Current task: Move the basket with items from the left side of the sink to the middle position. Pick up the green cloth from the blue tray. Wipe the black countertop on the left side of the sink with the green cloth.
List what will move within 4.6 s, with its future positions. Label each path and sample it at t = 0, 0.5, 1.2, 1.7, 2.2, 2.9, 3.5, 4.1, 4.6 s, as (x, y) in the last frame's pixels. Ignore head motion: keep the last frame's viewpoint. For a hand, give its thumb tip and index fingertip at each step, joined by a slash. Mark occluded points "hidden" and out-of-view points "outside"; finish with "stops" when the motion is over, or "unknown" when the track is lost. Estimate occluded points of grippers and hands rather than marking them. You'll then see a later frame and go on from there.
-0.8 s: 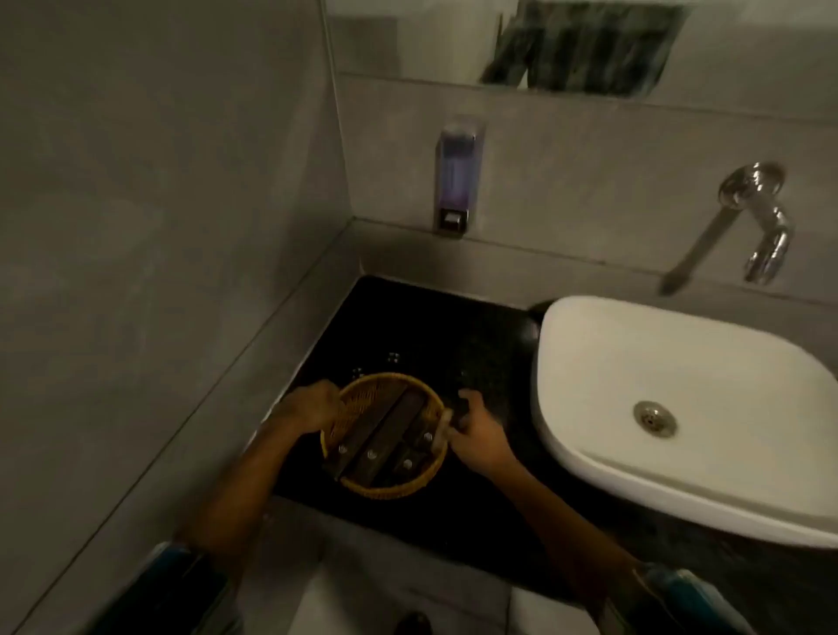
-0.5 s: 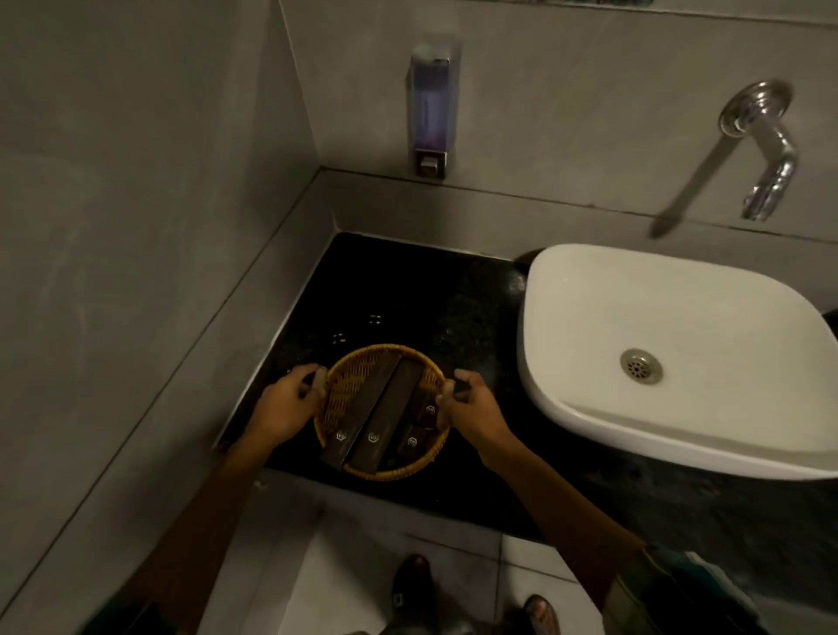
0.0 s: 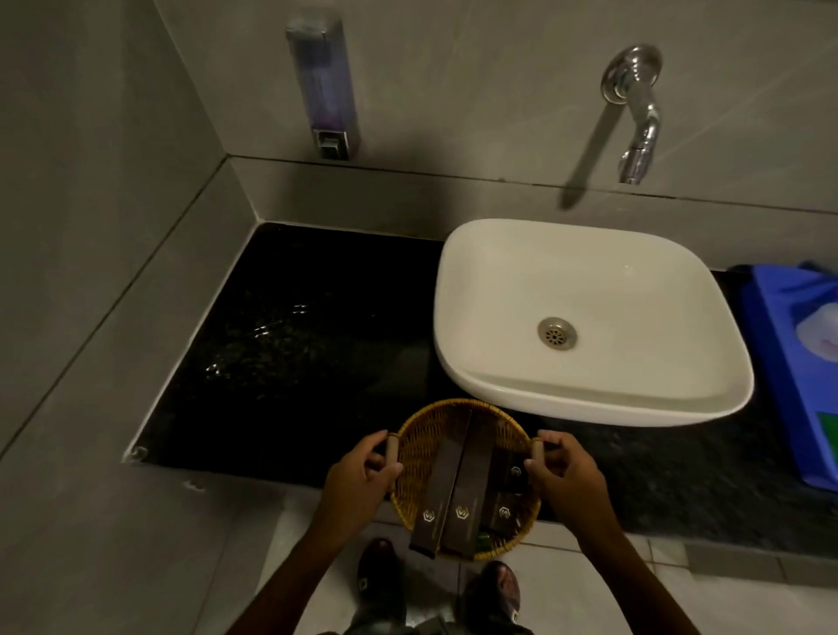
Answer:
round wicker basket with brown boxes: (463, 478) (488, 480) hidden hidden (398, 450) stops
folded green cloth: (830, 436) (830, 436) outside outside (683, 332) (282, 391) (209, 341) (260, 359) (383, 290)
left hand: (398, 465)/(386, 431) (413, 447)/(399, 414) outside outside (660, 332)/(665, 313) (215, 458)/(196, 432) (216, 472)/(196, 442) (220, 386)/(216, 370) (274, 373)/(267, 350)
right hand: (529, 459)/(533, 437) (549, 455)/(562, 433) outside outside (702, 330)/(683, 323) (269, 426)/(273, 386) (215, 372)/(200, 348) (246, 384)/(242, 354) (368, 304)/(380, 280)

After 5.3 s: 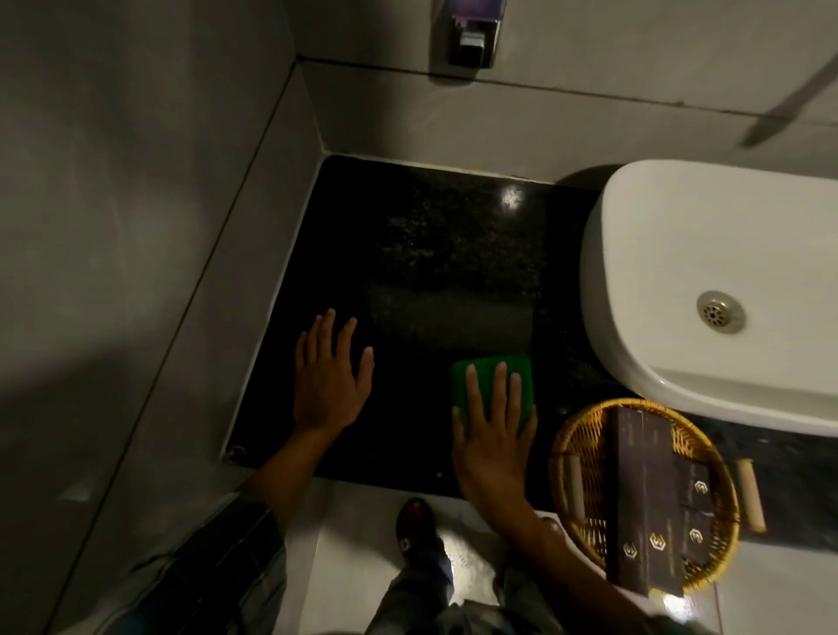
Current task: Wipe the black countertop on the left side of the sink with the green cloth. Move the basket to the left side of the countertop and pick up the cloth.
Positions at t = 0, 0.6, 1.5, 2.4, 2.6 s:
round wicker basket with brown boxes: (646, 495) (646, 495) (646, 495) (453, 427) (408, 414)
folded green cloth: (492, 390) (485, 413) (462, 261) stops
left hand: (367, 353)/(349, 324) (366, 353)/(348, 324) (380, 353)/(372, 333) (364, 383)/(352, 351) (335, 373)/(315, 348)
right hand: (455, 424)/(473, 381) (452, 421)/(475, 381) (594, 343)/(590, 321) (514, 409)/(512, 410) (477, 360)/(489, 382)

